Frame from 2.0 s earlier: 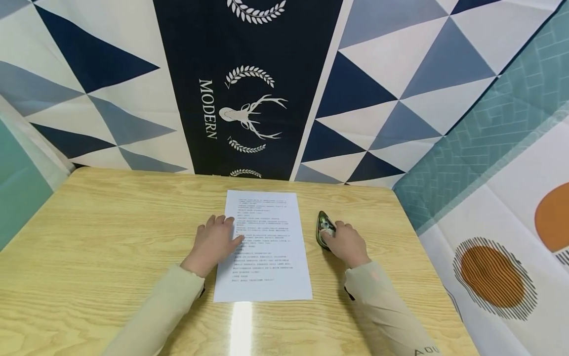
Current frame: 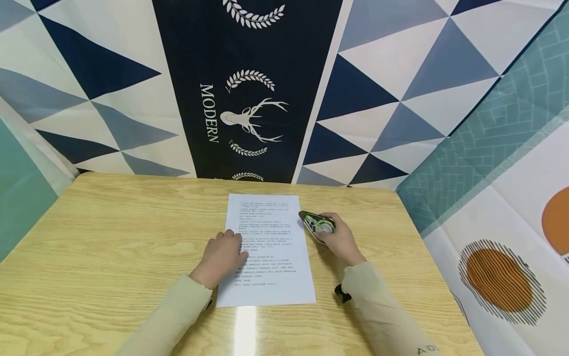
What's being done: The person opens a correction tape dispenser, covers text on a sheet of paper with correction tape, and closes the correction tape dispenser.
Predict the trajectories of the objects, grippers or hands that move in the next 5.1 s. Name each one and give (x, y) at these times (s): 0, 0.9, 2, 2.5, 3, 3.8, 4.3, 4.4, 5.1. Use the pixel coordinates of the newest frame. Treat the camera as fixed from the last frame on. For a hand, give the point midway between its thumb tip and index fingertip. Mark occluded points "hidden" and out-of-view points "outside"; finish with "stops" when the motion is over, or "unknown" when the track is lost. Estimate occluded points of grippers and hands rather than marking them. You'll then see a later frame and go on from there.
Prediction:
green and black correction tape dispenser: (318, 225) (296, 230) (278, 237) (280, 237) (279, 235) (294, 233) (303, 234) (305, 235) (311, 237)
small dark translucent cap: (303, 215) (274, 224) (253, 236) (255, 236) (254, 233) (240, 229) (215, 231) (210, 232) (172, 242)
left hand: (252, 249) (258, 230) (271, 239) (272, 239) (270, 237) (254, 232) (229, 232) (223, 232) (187, 242)
right hand: (328, 224) (302, 228) (283, 237) (284, 238) (284, 237) (300, 233) (308, 233) (309, 234) (317, 235)

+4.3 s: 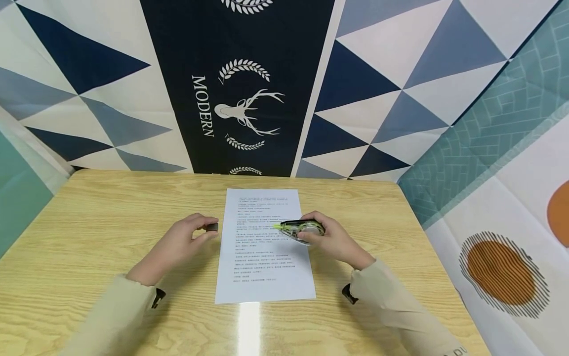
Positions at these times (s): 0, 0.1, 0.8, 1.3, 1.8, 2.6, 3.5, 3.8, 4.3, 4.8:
green and black correction tape dispenser: (301, 229) (303, 230) (311, 232) (312, 232) (313, 233) (307, 229) (289, 229) (282, 230) (276, 230) (272, 231)
small dark translucent cap: (212, 227) (206, 228) (168, 239) (164, 245) (164, 247) hidden (164, 249) stops
left hand: (226, 229) (220, 229) (183, 239) (178, 247) (177, 247) (202, 237) (245, 243) stops
right hand: (307, 229) (308, 229) (316, 230) (319, 230) (319, 230) (315, 228) (295, 228) (288, 230) (280, 231) (276, 232)

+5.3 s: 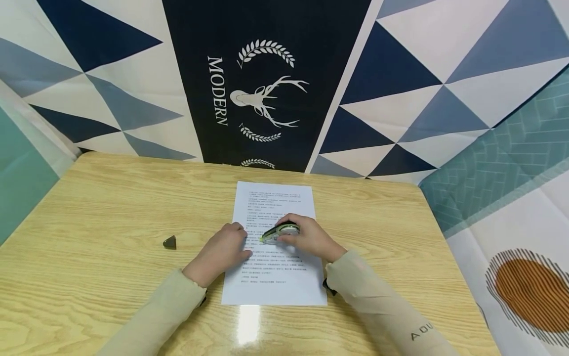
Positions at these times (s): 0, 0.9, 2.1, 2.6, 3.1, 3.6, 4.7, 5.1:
green and black correction tape dispenser: (281, 231) (279, 230) (299, 233) (302, 233) (305, 234) (310, 240) (292, 271) (283, 271)
left hand: (256, 247) (256, 247) (256, 247) (256, 247) (257, 248) (257, 249) (251, 278) (250, 280)
right hand: (285, 234) (285, 232) (305, 234) (308, 235) (311, 235) (315, 241) (296, 272) (287, 274)

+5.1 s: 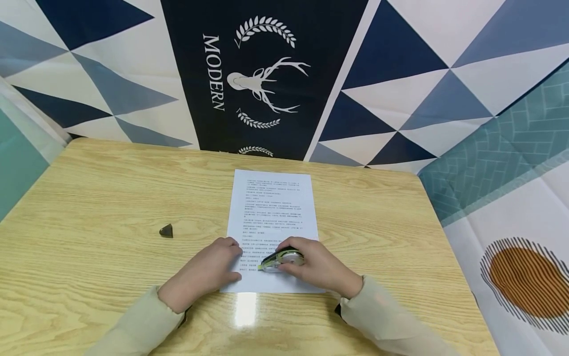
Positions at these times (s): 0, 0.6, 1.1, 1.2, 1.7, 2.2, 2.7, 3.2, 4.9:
green and black correction tape dispenser: (282, 259) (271, 258) (259, 260) (259, 260) (255, 261) (257, 261) (266, 261) (275, 262) (302, 264)
right hand: (286, 262) (275, 261) (264, 261) (263, 262) (262, 262) (266, 263) (275, 264) (284, 264) (310, 267)

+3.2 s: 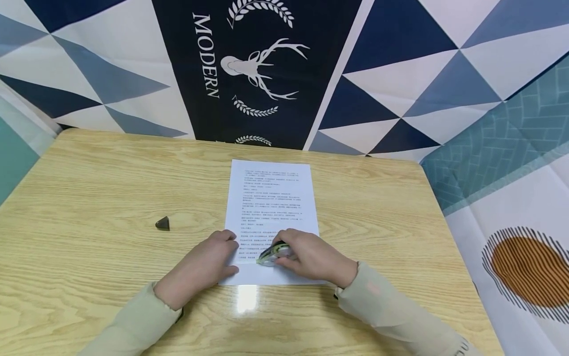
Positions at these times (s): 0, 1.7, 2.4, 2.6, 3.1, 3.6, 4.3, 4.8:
green and black correction tape dispenser: (274, 254) (302, 256) (305, 256) (307, 256) (313, 253) (313, 247) (317, 243) (318, 242)
left hand: (245, 261) (245, 260) (245, 259) (245, 260) (245, 259) (203, 238) (171, 225) (172, 226)
right hand: (283, 256) (310, 259) (312, 259) (314, 258) (322, 255) (321, 248) (325, 242) (326, 243)

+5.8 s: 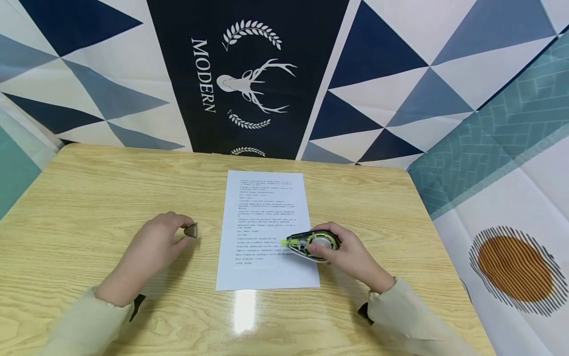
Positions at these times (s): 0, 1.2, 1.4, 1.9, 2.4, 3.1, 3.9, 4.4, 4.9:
green and black correction tape dispenser: (312, 244) (301, 243) (300, 243) (297, 244) (297, 245) (295, 245) (294, 247) (292, 249) (291, 253)
small dark translucent cap: (191, 230) (256, 242) (258, 243) (263, 245) stops
left hand: (199, 234) (264, 244) (266, 245) (272, 246) stops
right hand: (319, 239) (307, 237) (306, 237) (303, 238) (302, 240) (302, 239) (301, 240) (299, 242) (303, 245)

